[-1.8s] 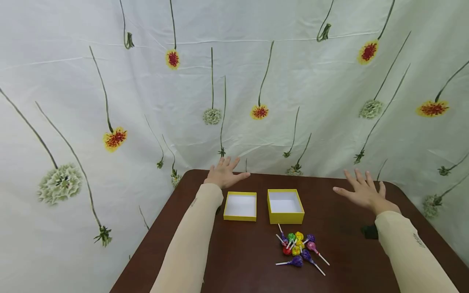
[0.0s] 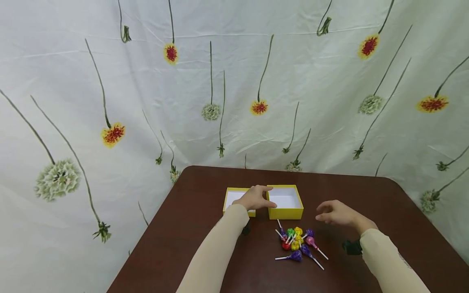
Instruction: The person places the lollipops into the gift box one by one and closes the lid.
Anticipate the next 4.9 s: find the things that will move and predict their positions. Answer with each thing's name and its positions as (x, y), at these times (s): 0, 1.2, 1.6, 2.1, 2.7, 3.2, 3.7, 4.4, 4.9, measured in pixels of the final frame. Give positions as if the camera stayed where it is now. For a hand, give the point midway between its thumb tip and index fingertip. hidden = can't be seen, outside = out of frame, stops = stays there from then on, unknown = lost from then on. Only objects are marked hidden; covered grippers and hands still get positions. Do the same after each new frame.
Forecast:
purple lollipop: (309, 234) (310, 234) (313, 230) (313, 225) (313, 207) (306, 200) (292, 196) (280, 201) (276, 207)
right hand: (307, 215) (299, 231) (300, 224) (299, 217) (300, 203) (293, 197) (281, 194) (269, 201) (268, 207)

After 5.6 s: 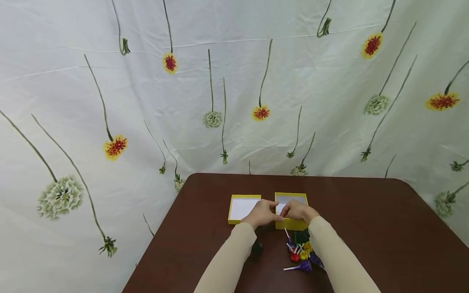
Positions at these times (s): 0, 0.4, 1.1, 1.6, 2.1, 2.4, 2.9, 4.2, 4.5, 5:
pink lollipop: (321, 251) (321, 251) (321, 251) (322, 252) (313, 222) (299, 208) (290, 209) (280, 219) stops
right hand: (272, 218) (276, 206) (306, 239) (306, 247) (299, 219) (287, 206) (278, 207) (269, 220) (269, 219) (273, 208)

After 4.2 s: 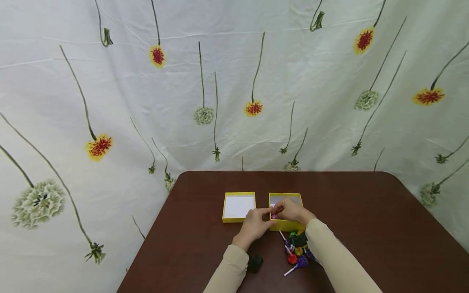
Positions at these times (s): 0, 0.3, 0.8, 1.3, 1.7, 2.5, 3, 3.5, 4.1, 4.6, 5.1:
yellow lollipop: (301, 234) (301, 234) (301, 234) (301, 234) (301, 234) (302, 236) (301, 235) (302, 233) (310, 225) (309, 215) (304, 207)
right hand: (263, 216) (263, 216) (267, 204) (287, 200) (297, 210) (292, 232) (292, 234) (293, 233) (301, 222) (299, 211) (293, 203)

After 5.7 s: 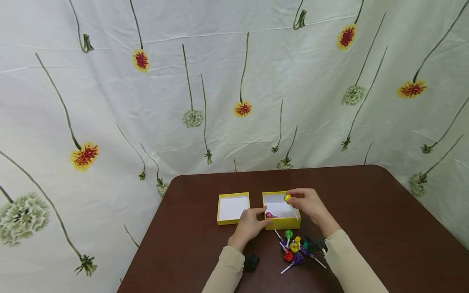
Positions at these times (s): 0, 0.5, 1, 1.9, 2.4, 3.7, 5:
yellow lollipop: (288, 199) (283, 199) (278, 202) (272, 207) stops
right hand: (277, 196) (272, 197) (268, 201) (262, 206) (261, 207) (261, 210) (286, 199)

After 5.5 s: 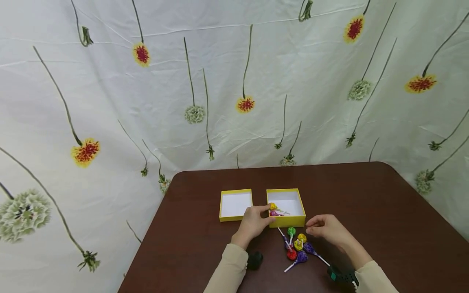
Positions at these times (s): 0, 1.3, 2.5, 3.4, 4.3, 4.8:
dark purple lollipop: (309, 248) (308, 247) (307, 233) (293, 213) (285, 203) (281, 202)
right hand: (296, 229) (298, 248) (294, 230) (282, 211) (274, 201) (271, 201)

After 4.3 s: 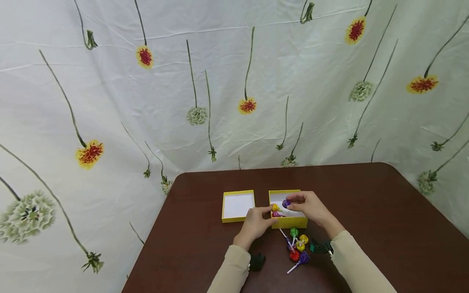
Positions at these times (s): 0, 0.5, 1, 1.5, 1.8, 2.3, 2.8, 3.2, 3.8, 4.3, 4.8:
dark purple lollipop: (287, 204) (283, 203) (276, 204) (276, 207) stops
right hand: (277, 202) (274, 202) (266, 204) (265, 206) (265, 206) (267, 206) (268, 207) (268, 200) (284, 202) (299, 214) (291, 236)

